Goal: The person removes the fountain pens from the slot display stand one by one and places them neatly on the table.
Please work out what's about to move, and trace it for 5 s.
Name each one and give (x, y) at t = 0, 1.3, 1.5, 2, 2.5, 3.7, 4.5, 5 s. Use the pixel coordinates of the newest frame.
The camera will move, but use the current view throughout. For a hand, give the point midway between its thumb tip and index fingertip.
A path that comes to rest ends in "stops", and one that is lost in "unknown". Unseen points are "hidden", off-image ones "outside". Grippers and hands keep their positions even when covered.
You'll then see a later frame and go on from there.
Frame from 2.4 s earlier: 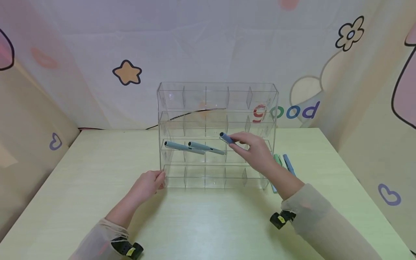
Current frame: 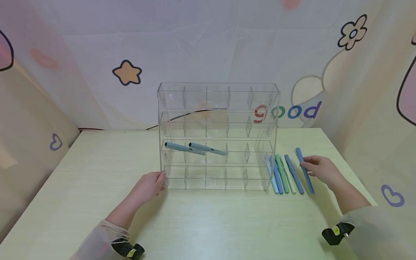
right hand: (297, 159) (293, 163) (293, 163) (293, 163) (294, 158) (268, 146) (236, 143) (209, 145)

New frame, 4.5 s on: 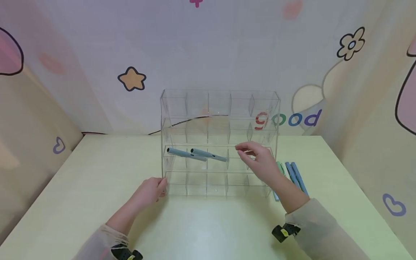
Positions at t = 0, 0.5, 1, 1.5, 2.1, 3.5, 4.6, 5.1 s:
gray-green fountain pen: (209, 155) (209, 155) (208, 155) (214, 145) (242, 141) (298, 156) (312, 181) (309, 182)
right hand: (237, 149) (211, 150) (208, 155) (216, 147) (240, 141) (293, 152) (305, 172) (303, 174)

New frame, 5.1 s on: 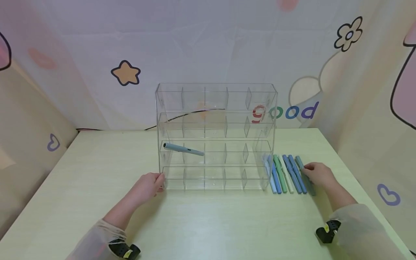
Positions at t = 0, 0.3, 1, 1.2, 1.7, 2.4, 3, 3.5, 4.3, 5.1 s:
gray-green fountain pen: (183, 149) (183, 149) (183, 149) (183, 149) (183, 149) (183, 149) (183, 149) (183, 149) (180, 149) (180, 137)
right hand: (300, 167) (300, 166) (298, 165) (299, 165) (291, 152) (270, 146) (240, 144) (213, 145) (185, 147) (186, 138)

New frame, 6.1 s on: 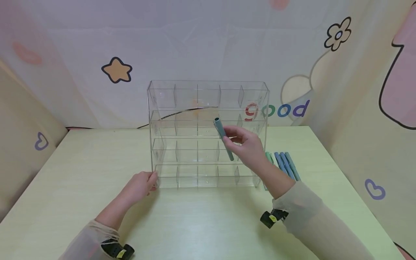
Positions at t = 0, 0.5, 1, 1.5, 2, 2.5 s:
gray-green fountain pen: (224, 139) (260, 144) (292, 151) (306, 163) (304, 171) hidden
right hand: (224, 134) (257, 138) (288, 141) (299, 153) (297, 160) unknown

